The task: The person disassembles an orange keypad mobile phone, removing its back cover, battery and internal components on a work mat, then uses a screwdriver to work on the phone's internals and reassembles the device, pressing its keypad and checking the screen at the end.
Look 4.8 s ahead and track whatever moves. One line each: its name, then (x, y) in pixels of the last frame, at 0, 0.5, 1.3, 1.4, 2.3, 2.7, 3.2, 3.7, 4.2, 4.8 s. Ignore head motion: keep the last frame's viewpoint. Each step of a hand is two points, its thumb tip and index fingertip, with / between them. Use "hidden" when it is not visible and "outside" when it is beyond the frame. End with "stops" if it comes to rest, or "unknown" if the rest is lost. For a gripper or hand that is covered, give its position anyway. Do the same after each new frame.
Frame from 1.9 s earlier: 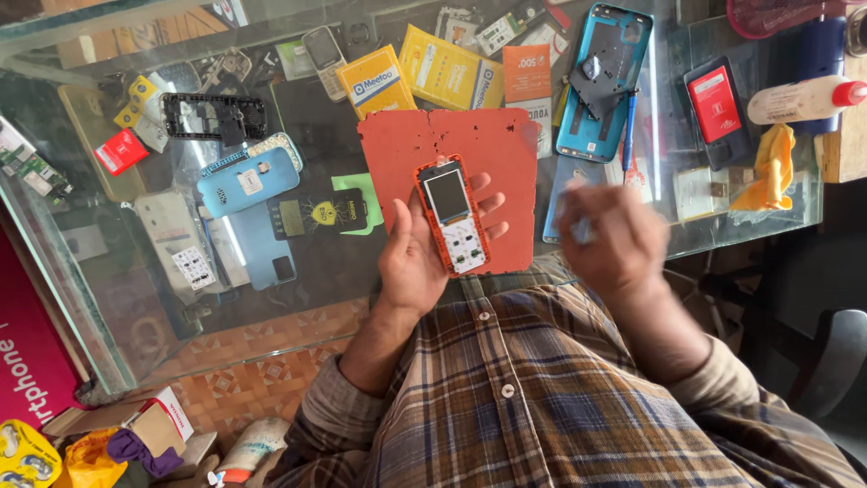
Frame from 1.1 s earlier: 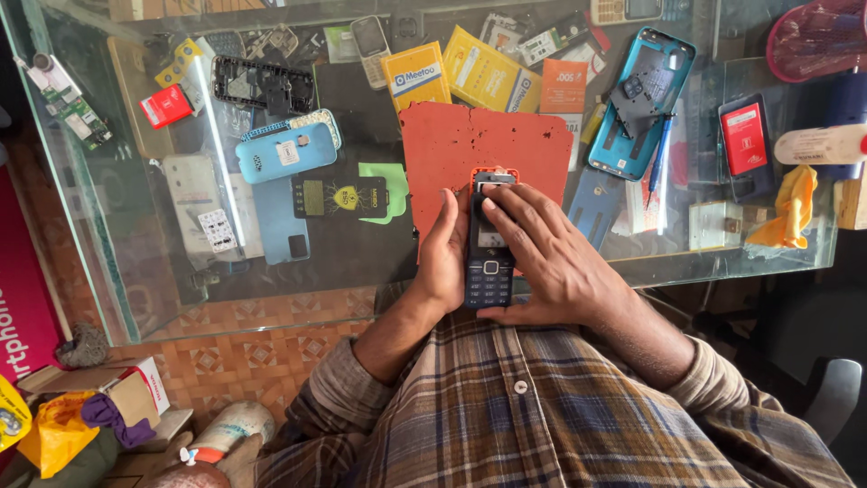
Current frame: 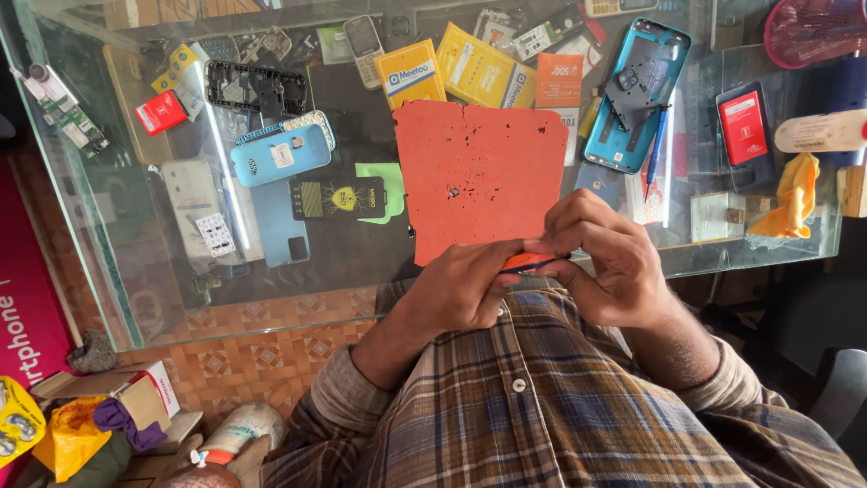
orange keypad phone body: (526, 260) (513, 258) (529, 259) (523, 252) (511, 261) (502, 236) (486, 191) (493, 199) (494, 194) (489, 205)
dark blue front cover with keypad: (528, 268) (516, 269) (530, 250) (518, 246) (511, 252) (503, 225) (486, 191) (493, 199) (494, 194) (489, 205)
left hand: (520, 276)/(527, 243) (499, 274)/(514, 249) (509, 274)/(521, 246) (501, 282)/(501, 229) (486, 291)/(492, 240) (482, 243)/(434, 189) (485, 211)/(482, 184) (488, 223)/(488, 211) (487, 218)/(494, 197) (496, 227)/(490, 213)
right hand: (534, 270)/(538, 250) (522, 270)/(522, 243) (534, 262)/(552, 237) (551, 243)/(554, 224) (543, 249)/(545, 229) (522, 245)/(539, 235) (505, 224)/(497, 218) (519, 208)/(496, 215) (515, 217)/(500, 212) (498, 244)/(497, 224)

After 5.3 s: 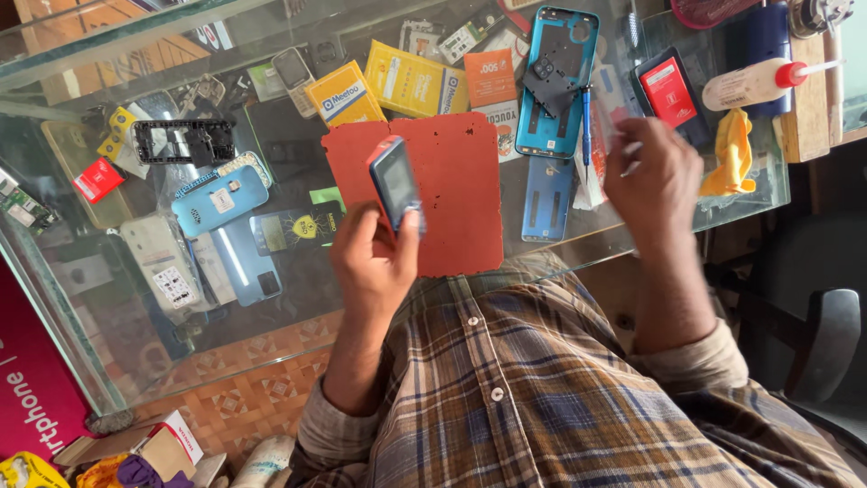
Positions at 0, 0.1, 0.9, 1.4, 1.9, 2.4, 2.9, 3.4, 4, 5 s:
orange keypad phone body: (393, 190) (382, 195) (424, 186) (417, 191) (419, 190) (418, 191) (406, 192) (399, 198) (388, 218) (429, 221)
dark blue back cover: (671, 100) (671, 100) (671, 100) (671, 100) (671, 100) (670, 100) (656, 108) (650, 118) (478, 175) (439, 161)
red phone battery: (668, 92) (668, 92) (668, 92) (668, 92) (668, 92) (666, 94) (646, 106) (641, 117) (477, 181) (466, 167)
blue screwdriver: (587, 126) (587, 126) (587, 126) (587, 126) (676, 125) (693, 147) (705, 156) (711, 172) (538, 158) (568, 154)
left hand: (410, 215)/(394, 216) (395, 213)/(381, 209) (426, 222)/(427, 202) (429, 220)/(386, 186) (428, 217)/(385, 184) (426, 218)/(384, 184) (419, 216)/(374, 207) (421, 220)/(368, 229) (418, 254)/(381, 214) (462, 250)/(426, 201)
right hand: (618, 136)/(622, 136) (650, 144)/(657, 153) (637, 120)/(637, 115) (583, 127)/(609, 104) (670, 138)/(678, 127) (661, 161)/(704, 122) (666, 162)/(700, 119) (667, 164)/(701, 116) (533, 167)/(498, 126) (491, 208)/(486, 142)

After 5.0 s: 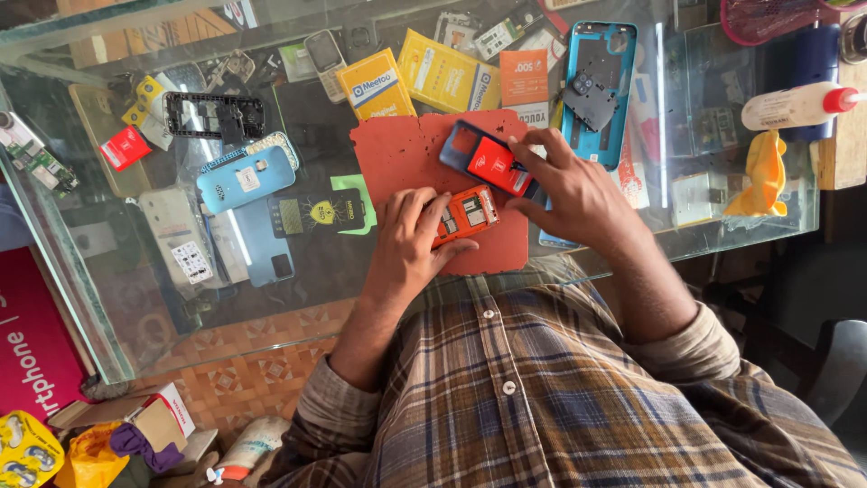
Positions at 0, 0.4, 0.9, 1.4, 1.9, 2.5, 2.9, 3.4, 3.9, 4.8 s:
blue screwdriver: (598, 162) (609, 161) (703, 174) (646, 182) (615, 185) (600, 183) (639, 114) (709, 148) (680, 118) (504, 246)
teal phone housing with black plate: (596, 94) (596, 94) (596, 94) (596, 94) (596, 94) (596, 94) (627, 44) (623, 29) stops
left hand: (478, 247)/(447, 195) (427, 203)/(427, 178) (406, 155)/(399, 157) (506, 137)/(498, 137) (523, 158)/(521, 156) (565, 138)/(577, 119) (492, 160)/(495, 147) (373, 208)/(377, 199) (376, 238)/(379, 226) (474, 269)/(462, 255)
right hand: (511, 209)/(513, 141) (596, 160)/(603, 149) (695, 173)/(700, 175) (629, 175)/(640, 164) (602, 181)/(607, 167) (591, 182)/(595, 165) (638, 117)/(634, 97) (697, 144)/(701, 132) (671, 113)/(681, 106) (489, 251)/(489, 244)

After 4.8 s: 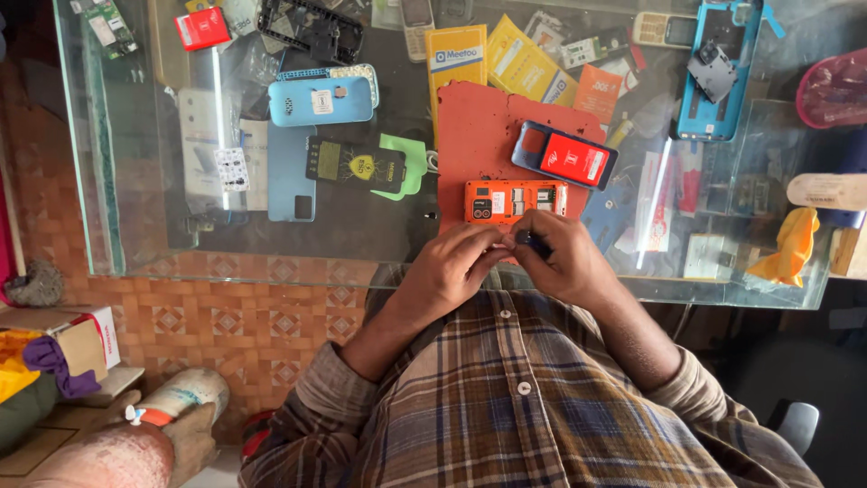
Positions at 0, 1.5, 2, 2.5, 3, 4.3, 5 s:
orange keypad phone body: (515, 202) (515, 202) (515, 202) (495, 206) (492, 205) (545, 185) (523, 181)
blue screwdriver: (534, 243) (495, 182) (494, 180) (481, 183) (481, 183) hidden (768, 227)
left hand: (505, 256)/(499, 238) (452, 199)/(471, 185) (447, 209)/(474, 185) (494, 228)/(449, 165) (488, 226)/(435, 160) (461, 223)/(424, 154) (451, 212)/(422, 149)
right hand: (518, 244)/(520, 237) (498, 187)/(508, 177) (497, 189)/(513, 176) (477, 196)/(498, 168) (473, 195)/(487, 169) (455, 194)/(474, 169) (755, 227)/(760, 220)

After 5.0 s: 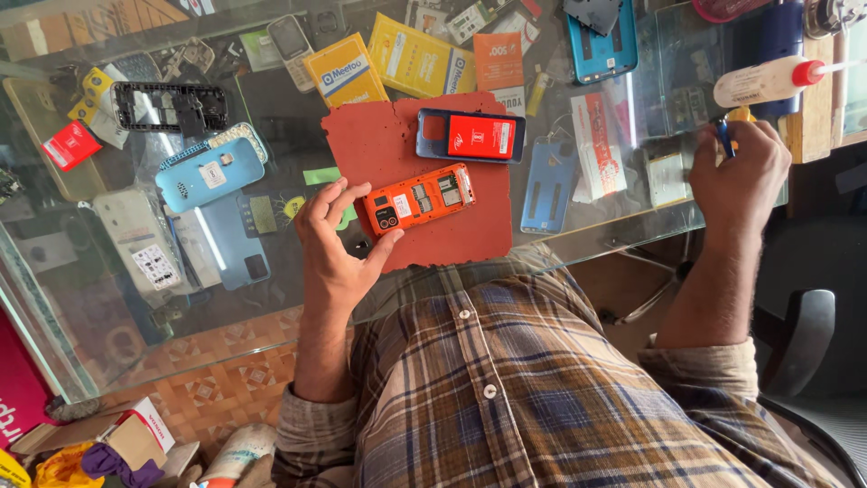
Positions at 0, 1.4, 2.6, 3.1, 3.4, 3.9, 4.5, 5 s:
blue screwdriver: (725, 137) (484, 195) (501, 233) (502, 163) stops
left hand: (398, 232)/(341, 185) (451, 239)/(441, 243) (468, 230)/(458, 221) (448, 189)/(472, 168) (458, 189)/(474, 168) (457, 190)/(471, 169) (429, 223)/(387, 178) (428, 223)/(384, 180)
right hand: (711, 141)/(714, 132) (495, 208)/(484, 200) (497, 236)/(531, 235) (507, 168)/(527, 158) (512, 167)/(527, 155) (497, 163)/(531, 142) (474, 169)/(518, 141) (474, 164)/(516, 140)

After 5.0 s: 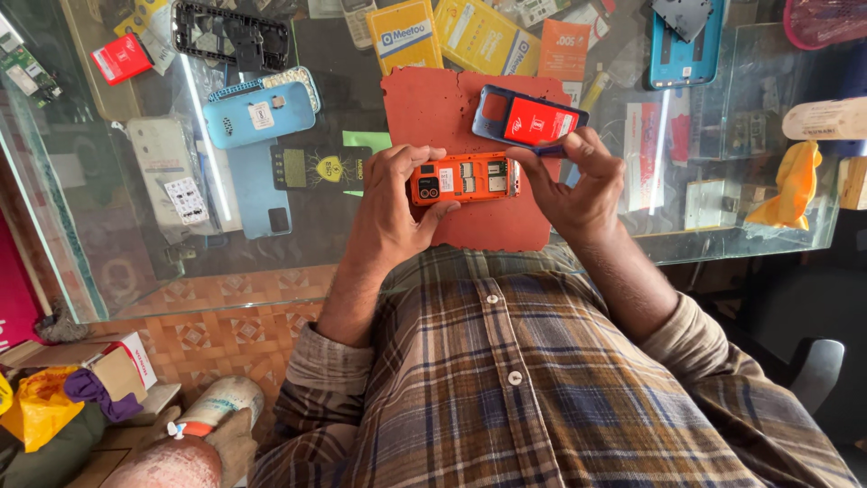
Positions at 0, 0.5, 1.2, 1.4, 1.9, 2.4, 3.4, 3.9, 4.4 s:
orange keypad phone body: (465, 179) (469, 176) (467, 179) (467, 177) (461, 177) (474, 173) (480, 164) (474, 169) (476, 173)
dark blue back cover: (528, 121) (528, 121) (528, 121) (528, 121) (528, 121) (525, 123) (567, 133) (557, 115) (474, 18)
red phone battery: (539, 123) (539, 123) (539, 123) (539, 125) (550, 107) (568, 147) (567, 168) (568, 134) (487, 40)
blue screwdriver: (550, 150) (546, 146) (574, 99) (571, 96) (564, 90) (585, 126) (573, 149) (576, 107) (483, 14)
left hand: (459, 203)/(425, 151) (460, 206)/(426, 156) (460, 208)/(429, 156) (463, 208)/(431, 155) (464, 208)/(436, 157) (461, 204)/(465, 167) (474, 202)/(455, 147) (473, 202)/(455, 153) (474, 206)/(463, 163)
right hand: (520, 151)/(573, 133) (526, 151)/(569, 132) (567, 119)/(613, 71) (530, 122)/(597, 75) (532, 106)/(596, 56) (570, 134)/(599, 93) (537, 186)/(591, 133) (549, 153)/(586, 92) (460, 68)/outside

